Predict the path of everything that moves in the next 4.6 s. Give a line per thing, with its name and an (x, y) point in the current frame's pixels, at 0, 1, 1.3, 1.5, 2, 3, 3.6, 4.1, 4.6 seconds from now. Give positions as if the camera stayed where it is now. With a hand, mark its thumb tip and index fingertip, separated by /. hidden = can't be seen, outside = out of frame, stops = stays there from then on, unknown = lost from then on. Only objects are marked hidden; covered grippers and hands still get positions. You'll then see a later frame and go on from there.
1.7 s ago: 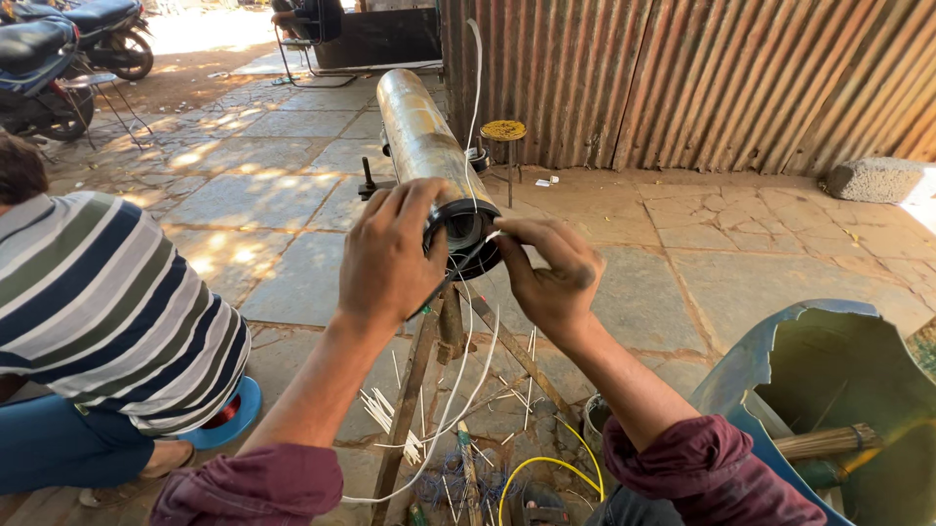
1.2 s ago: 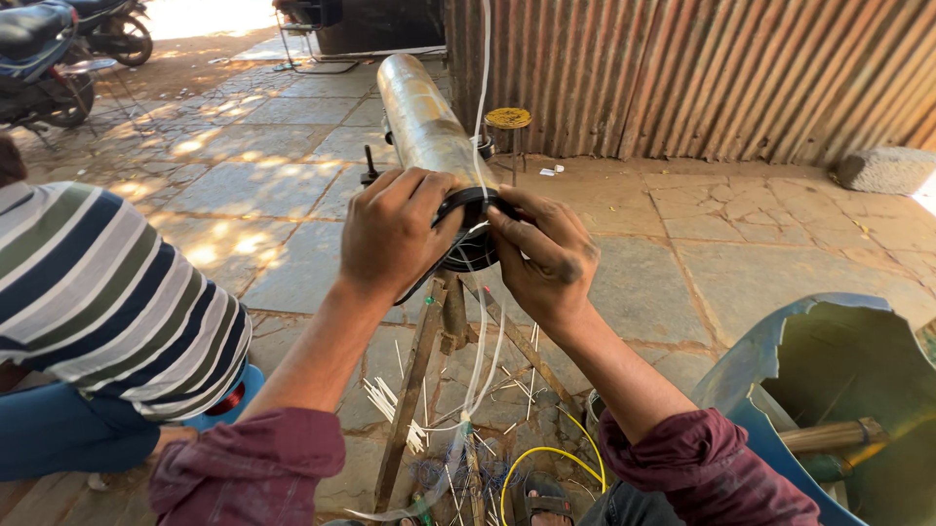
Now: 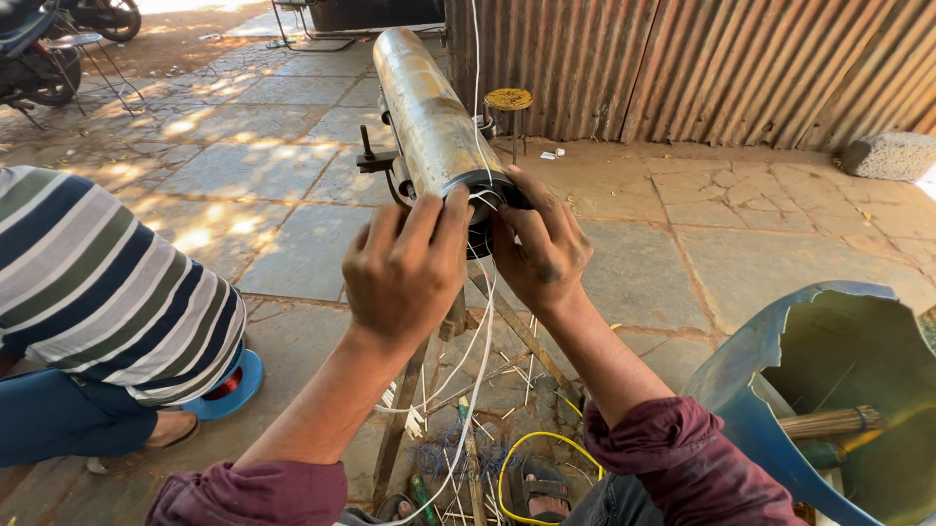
white winding wire leads: (484, 343) (491, 336) (499, 327) (505, 305) (530, 257) (546, 264) (537, 263) (548, 266) (518, 279)
left hand: (461, 206)/(451, 196) (456, 201)/(471, 181) (468, 200)/(481, 181) (464, 195)/(475, 178) (483, 189)/(489, 172) (505, 161)/(502, 165) (507, 171)/(502, 166) (483, 196)/(502, 167) (644, 402)/(622, 401)
right hand: (500, 206)/(507, 207) (499, 203)/(508, 202) (500, 193)/(512, 193) (508, 186)/(518, 186) (531, 164)/(544, 176) (540, 187)/(551, 177) (539, 178)/(552, 167) (555, 175)/(561, 171) (540, 304)/(534, 262)

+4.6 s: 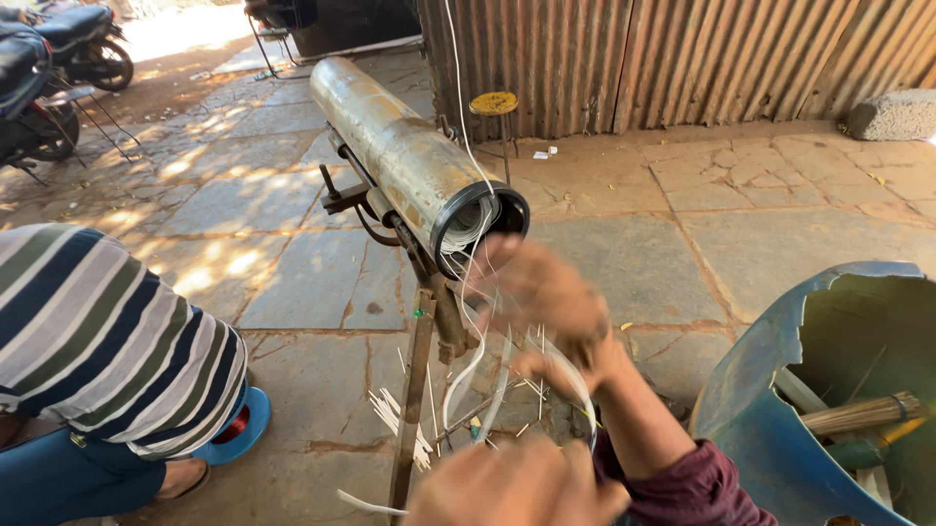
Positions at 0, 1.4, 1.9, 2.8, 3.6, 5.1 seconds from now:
white winding wire leads: (480, 343) (452, 356) (439, 368) (455, 359) (455, 387) (499, 329)
white wire with black sleeve: hidden (515, 344) (515, 344) (515, 344) (515, 344) (529, 420)
left hand: (624, 481)/(598, 481) (437, 285)/(488, 269) (414, 301)/(459, 301) (417, 324)/(447, 320) (382, 514)/outside (497, 476)/(503, 466)
right hand: (507, 367)/(500, 317) (541, 509)/(535, 492) (538, 508)/(535, 499) (574, 514)/(574, 502) (544, 517)/(507, 515) outside

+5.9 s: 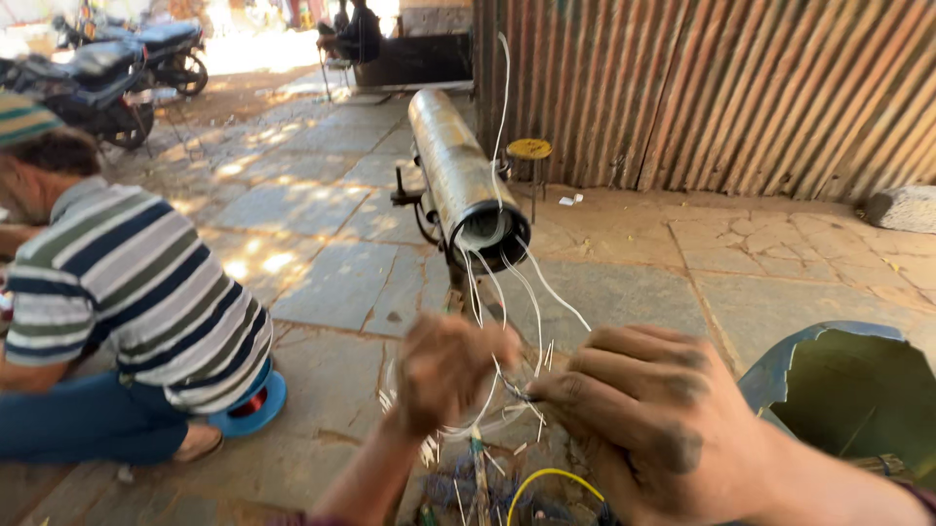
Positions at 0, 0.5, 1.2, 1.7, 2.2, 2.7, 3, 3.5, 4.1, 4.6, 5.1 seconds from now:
white winding wire leads: (500, 321) (512, 348) (482, 368) (481, 366) (488, 361) (526, 333) stops
white wire with black sleeve: (570, 310) (576, 245) (571, 145) (578, 121) (630, 212) (660, 259) (689, 272) (682, 271) (628, 307) (592, 331) (597, 294)
left hand: (519, 353)/(521, 341) (478, 256)/(476, 240) (434, 248)/(427, 242) (434, 256)/(426, 239) (436, 253)/(434, 240) (429, 251)/(428, 235) (447, 231)/(440, 236) (471, 220)/(456, 212) (471, 223)/(463, 221) stops
right hand: (572, 419)/(543, 390) (562, 315)/(580, 325) (596, 121)/(615, 128) (468, 262)/(414, 240) (470, 248)/(461, 227) (507, 248)/(497, 233) (515, 226)/(528, 235) (528, 212)/(519, 199) (549, 253)/(526, 208) (539, 243)/(527, 231) (588, 290)/(583, 270)

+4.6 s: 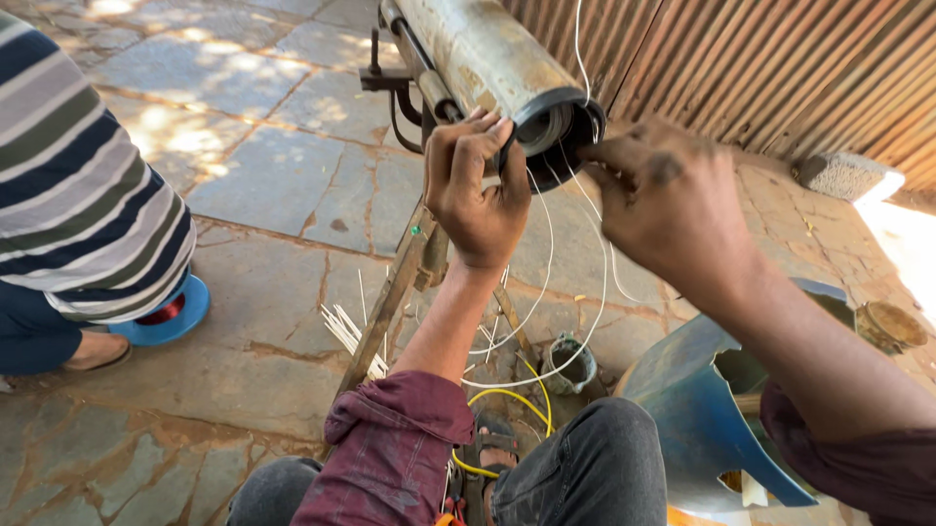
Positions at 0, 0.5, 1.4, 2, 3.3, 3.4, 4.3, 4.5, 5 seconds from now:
white winding wire leads: (578, 292) (578, 292) (569, 287) (512, 291) (534, 283) (531, 280) (576, 233) (660, 237) (586, 279)
white wire with black sleeve: (614, 278) (637, 236) (626, 251) (570, 294) (600, 257) (596, 256) hidden hidden hidden
left hand: (511, 133)/(504, 130) (517, 134)/(508, 131) (584, 221)/(587, 238) (492, 306)/(529, 295) (514, 263)/(508, 259) (511, 244)/(519, 258) (499, 189)/(506, 168) (520, 182)/(508, 160) (511, 169)/(494, 166)
right hand: (598, 168)/(582, 151) (653, 235)/(653, 210) (599, 176)/(612, 167) (563, 178)/(570, 186) (535, 180)/(533, 175) (536, 179)/(533, 176) (556, 175)/(539, 163) (585, 154)/(592, 137) (644, 189)/(626, 155)

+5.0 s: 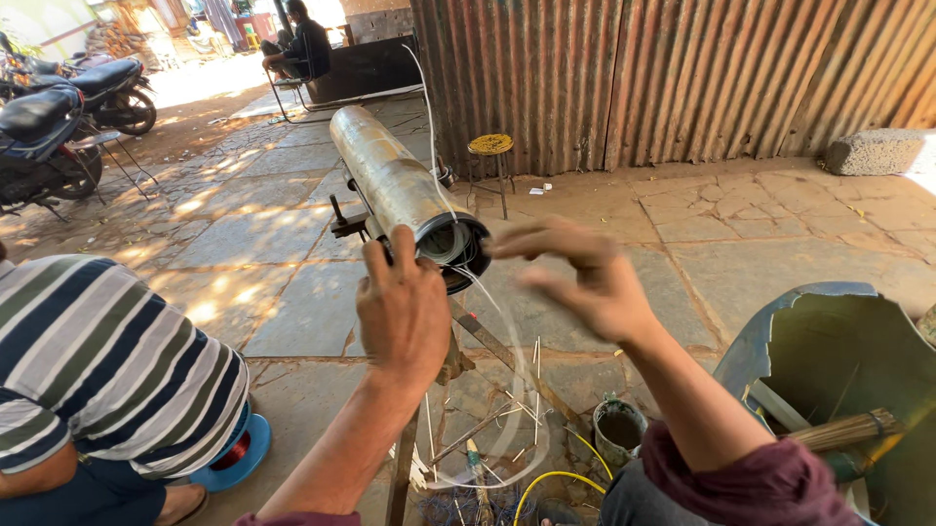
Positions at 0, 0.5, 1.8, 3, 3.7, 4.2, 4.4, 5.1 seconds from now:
white winding wire leads: (512, 358) (522, 357) (489, 389) (510, 356) (502, 356) (483, 348) (467, 332) (431, 337)
left hand: (437, 275)/(423, 275) (409, 282)/(399, 272) (391, 248)/(385, 240) (514, 332)/(528, 344) (460, 285)/(479, 288) (451, 296)/(460, 289) (461, 300)/(460, 286) (397, 303)/(428, 336)
right hand: (525, 275)/(509, 248) (470, 256)/(466, 227) (441, 255)/(444, 240) (486, 270)/(453, 271) (486, 264)/(457, 266) (494, 261)/(463, 260) (484, 273)/(459, 274) (493, 281)/(461, 279)

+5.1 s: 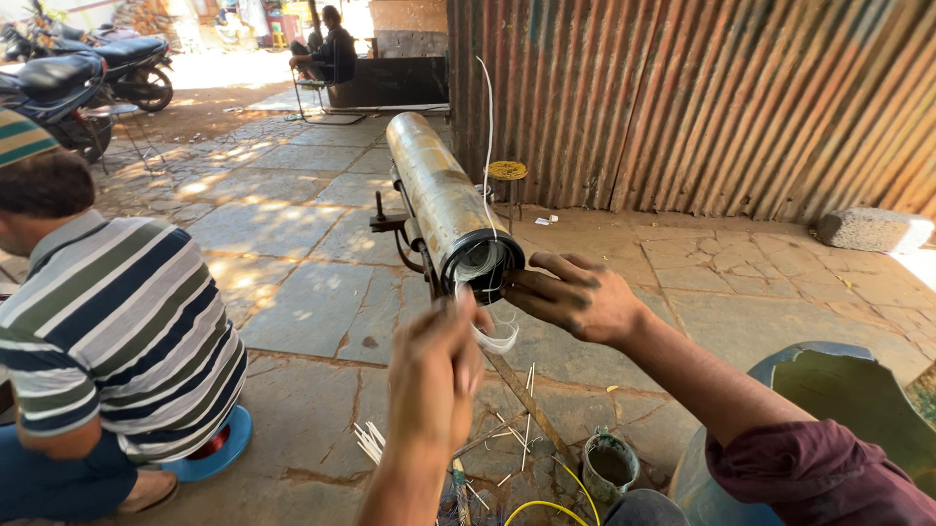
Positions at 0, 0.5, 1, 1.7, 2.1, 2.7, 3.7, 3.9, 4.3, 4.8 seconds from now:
white winding wire leads: (490, 336) (480, 399) (498, 388) (505, 365) (508, 378) (520, 368) (516, 374) (515, 374) (516, 377) (519, 368)
left hand: (462, 300)/(486, 335) outside (448, 274)/(458, 256) (436, 264)/(445, 249) (445, 259)/(450, 252) (450, 260)/(454, 253) (460, 256)/(461, 251) stops
right hand: (534, 294)/(505, 288) (536, 299)/(499, 290) (521, 306)/(488, 294) (514, 295)/(492, 284) (504, 323)/(493, 297) (491, 297)/(480, 285) (487, 309)/(487, 294) (492, 314)/(490, 301) (488, 308)/(491, 300) (488, 305)/(483, 296)

